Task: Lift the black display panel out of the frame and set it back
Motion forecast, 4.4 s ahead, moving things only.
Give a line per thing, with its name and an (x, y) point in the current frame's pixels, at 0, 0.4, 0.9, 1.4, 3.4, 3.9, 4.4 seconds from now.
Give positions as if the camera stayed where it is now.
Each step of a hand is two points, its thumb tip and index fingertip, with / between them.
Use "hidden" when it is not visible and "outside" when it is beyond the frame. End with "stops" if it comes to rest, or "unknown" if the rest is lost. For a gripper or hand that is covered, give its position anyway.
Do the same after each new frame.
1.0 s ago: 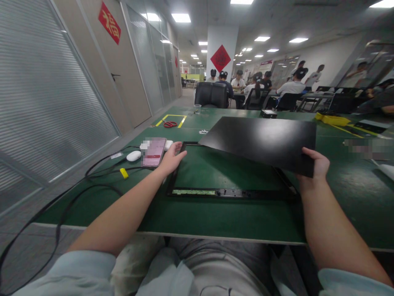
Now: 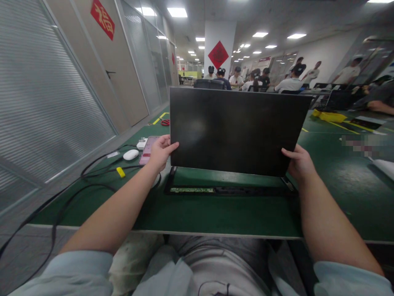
black display panel: (234, 132) (230, 147) (227, 154) (228, 155) stops
left hand: (180, 145)/(174, 138) (186, 150)/(177, 148) (189, 156)/(182, 148) (190, 158)/(183, 149) (190, 160)/(184, 151) stops
right hand: (279, 151)/(283, 144) (273, 156)/(273, 150) (270, 159)/(269, 155) (269, 160)/(268, 156) (266, 159)/(269, 155) stops

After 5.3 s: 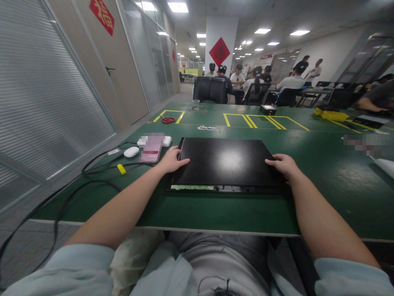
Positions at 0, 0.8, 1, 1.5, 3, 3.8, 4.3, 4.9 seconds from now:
left hand: (189, 161)/(184, 155) (189, 161)/(183, 155) (189, 161)/(182, 154) (188, 161)/(184, 153) (176, 157)/(181, 150) (176, 155)/(182, 145) (177, 152)/(179, 142) (180, 149)/(177, 142)

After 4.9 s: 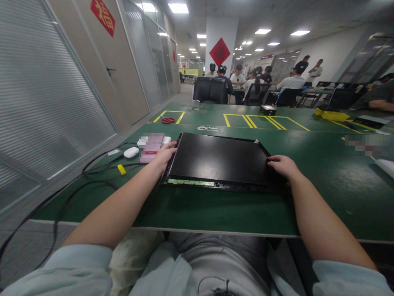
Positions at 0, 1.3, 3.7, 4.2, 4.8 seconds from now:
black display panel: (223, 158) (223, 155) hidden hidden (301, 147)
left hand: (180, 150)/(177, 142) (185, 146)/(184, 141) (185, 152)/(185, 148) (187, 161)/(185, 154) (187, 162)/(185, 154)

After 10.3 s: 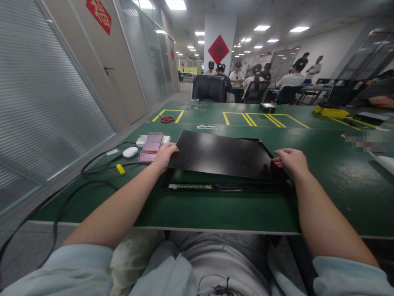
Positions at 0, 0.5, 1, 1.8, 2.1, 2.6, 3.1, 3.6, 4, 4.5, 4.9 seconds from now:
left hand: (180, 149)/(176, 147) (182, 148)/(178, 147) (184, 148)/(180, 146) (185, 151)/(182, 149) (183, 152)/(181, 150) (182, 152)/(181, 150) (183, 153)/(183, 147) (183, 152)/(180, 149) (184, 156)/(181, 154) (184, 158)/(181, 158) (184, 160)/(181, 158)

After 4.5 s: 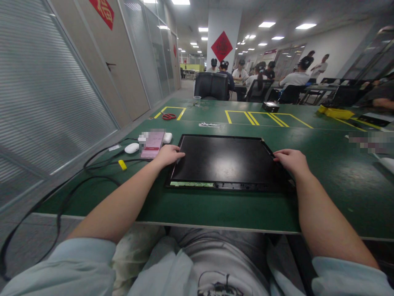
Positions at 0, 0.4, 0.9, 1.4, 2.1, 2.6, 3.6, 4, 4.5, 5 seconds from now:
left hand: (185, 156)/(182, 155) (186, 157)/(182, 155) (185, 156)/(184, 153) (180, 151)/(178, 144) (189, 180)/(201, 159) (189, 180)/(202, 160) (187, 179)/(202, 163) (190, 174)/(199, 159) (181, 156)/(184, 150) (178, 154)/(183, 150)
right hand: (277, 156)/(273, 156) (277, 156)/(274, 157) (277, 156)/(274, 156) (280, 155)/(277, 156) (274, 158)/(271, 158) (273, 158)/(271, 158) (272, 159)/(270, 160) (272, 159)/(270, 160) (272, 159)/(270, 161) (270, 161)/(269, 160)

